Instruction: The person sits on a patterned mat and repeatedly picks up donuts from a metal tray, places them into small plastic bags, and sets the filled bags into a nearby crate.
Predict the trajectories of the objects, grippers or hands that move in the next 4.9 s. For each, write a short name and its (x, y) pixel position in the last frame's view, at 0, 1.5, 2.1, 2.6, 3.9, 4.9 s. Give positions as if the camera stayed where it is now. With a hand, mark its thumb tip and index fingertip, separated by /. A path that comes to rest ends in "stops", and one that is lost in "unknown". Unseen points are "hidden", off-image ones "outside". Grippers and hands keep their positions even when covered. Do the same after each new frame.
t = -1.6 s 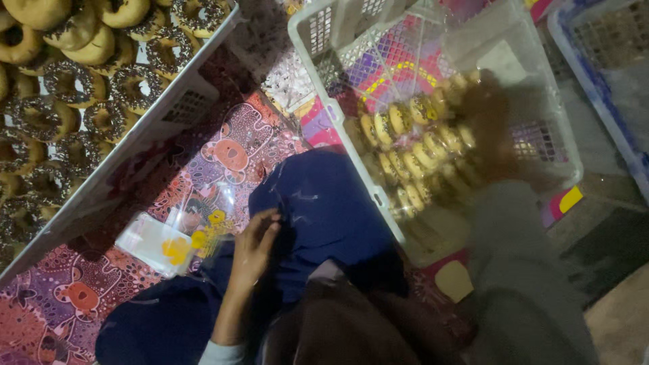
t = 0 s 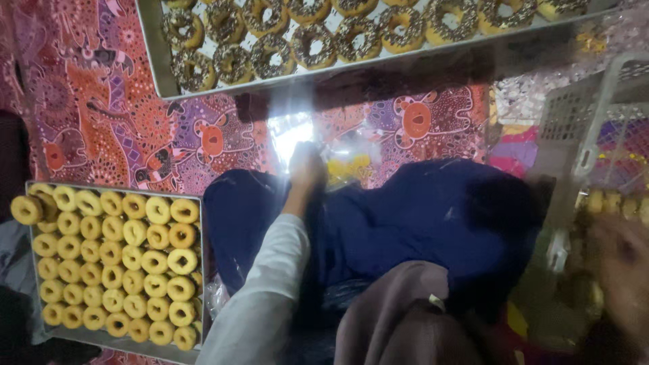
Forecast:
chocolate sprinkle donut: hidden outside outside (276, 103) (246, 245) (364, 161)
clear bag with yellow logo: (304, 147) (345, 62) (295, 41) (294, 90) (264, 240) (369, 160)
left hand: (314, 159)/(315, 152) (341, 95)/(306, 56) (259, 36)/(286, 18) (305, 130)/(289, 98) (214, 239)/(207, 229) (302, 151)/(297, 139)

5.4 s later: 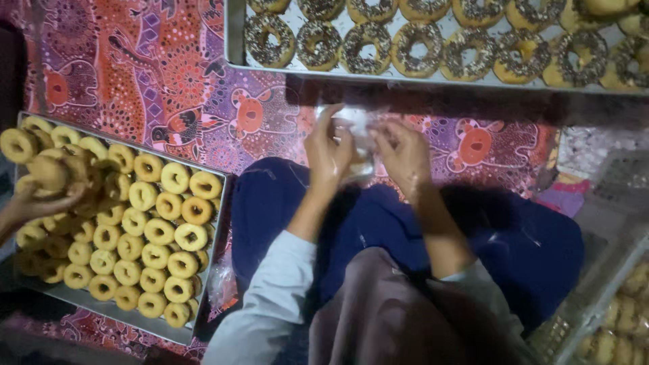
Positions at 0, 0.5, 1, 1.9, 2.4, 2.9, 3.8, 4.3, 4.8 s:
chocolate sprinkle donut: hidden hidden outside (266, 241) (277, 241) (287, 241) (407, 164) hidden hidden
clear bag with yellow logo: (355, 142) (372, 105) (374, 51) (278, 222) (286, 229) (293, 235) (408, 163) hidden hidden
clear bag with yellow logo: hidden hidden hidden hidden hidden hidden (334, 142) (353, 153) (408, 170)
left hand: (350, 131)/(337, 104) (388, 116)/(358, 77) (351, 34)/(365, 21) (255, 231)/(261, 224) (262, 228)/(265, 216) (258, 224)/(260, 215) (347, 145)/(345, 130) (345, 135)/(341, 128) (396, 164)/(399, 143)
right hand: (375, 139)/(376, 126) (414, 144)/(413, 120) (553, 25)/outside (289, 230)/(287, 225) (273, 212)/(261, 196) (301, 209)/(285, 210) (414, 153)/(430, 138) (379, 148)/(375, 134) (433, 140)/(424, 133)

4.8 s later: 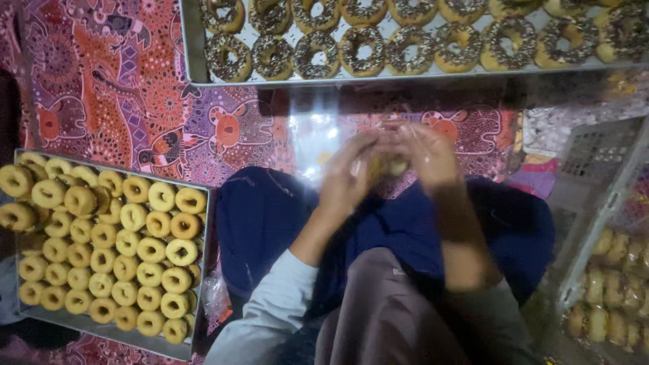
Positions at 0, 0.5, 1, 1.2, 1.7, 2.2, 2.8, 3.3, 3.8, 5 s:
chocolate sprinkle donut: hidden hidden outside outside outside (481, 43) (323, 119) (264, 260) (271, 233) (408, 156)
clear bag with yellow logo: (385, 160) (410, 155) (479, 87) (470, 34) (406, 3) (367, 25) (329, 113) (282, 242) (287, 217) (408, 155)
left hand: (371, 154)/(372, 134) (403, 144)/(408, 134) (478, 116)/(483, 104) (486, 89)/(459, 39) outside (337, 16)/outside (367, 182)/(343, 140) (269, 216)/(274, 207) (262, 223)/(261, 209) (396, 152)/(379, 142)
right hand: (407, 130)/(399, 124) (435, 142)/(431, 132) (500, 113)/(502, 83) (486, 90)/(495, 50) outside (474, 52)/(513, 0) (350, 141)/(350, 105) (279, 235)/(269, 226) (308, 213)/(303, 190) (411, 145)/(422, 134)

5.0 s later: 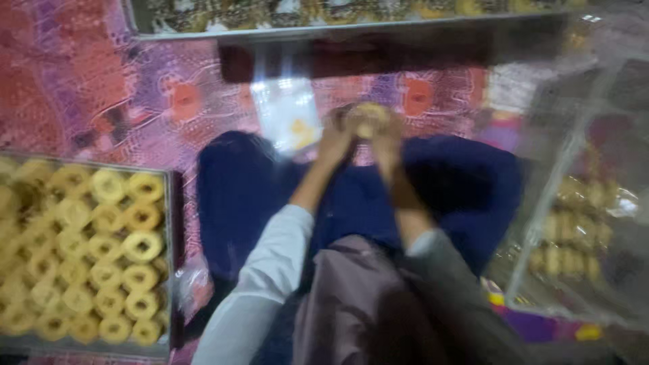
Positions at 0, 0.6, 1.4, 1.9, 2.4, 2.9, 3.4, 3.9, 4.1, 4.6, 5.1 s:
chocolate sprinkle donut: outside outside outside outside outside outside (270, 164) (238, 201) (224, 215) (228, 176) (315, 141)
clear bag with yellow logo: hidden (281, 117) (411, 40) outside outside outside (262, 166) (223, 199) (207, 213) (219, 178) (309, 142)
left hand: (356, 117)/(337, 108) (277, 109)/(271, 103) (400, 30)/outside outside outside outside (244, 177)/(248, 170) (222, 207)/(221, 195) (188, 213)/(188, 200) (204, 199)/(210, 198) (281, 145)/(275, 140)
right hand: (371, 109)/(381, 96) (456, 181)/(467, 169) (431, 42)/(431, 22) outside outside outside (279, 165)/(271, 156) (225, 187)/(211, 171) (246, 192)/(236, 167) (244, 167)/(243, 171) (312, 139)/(312, 125)

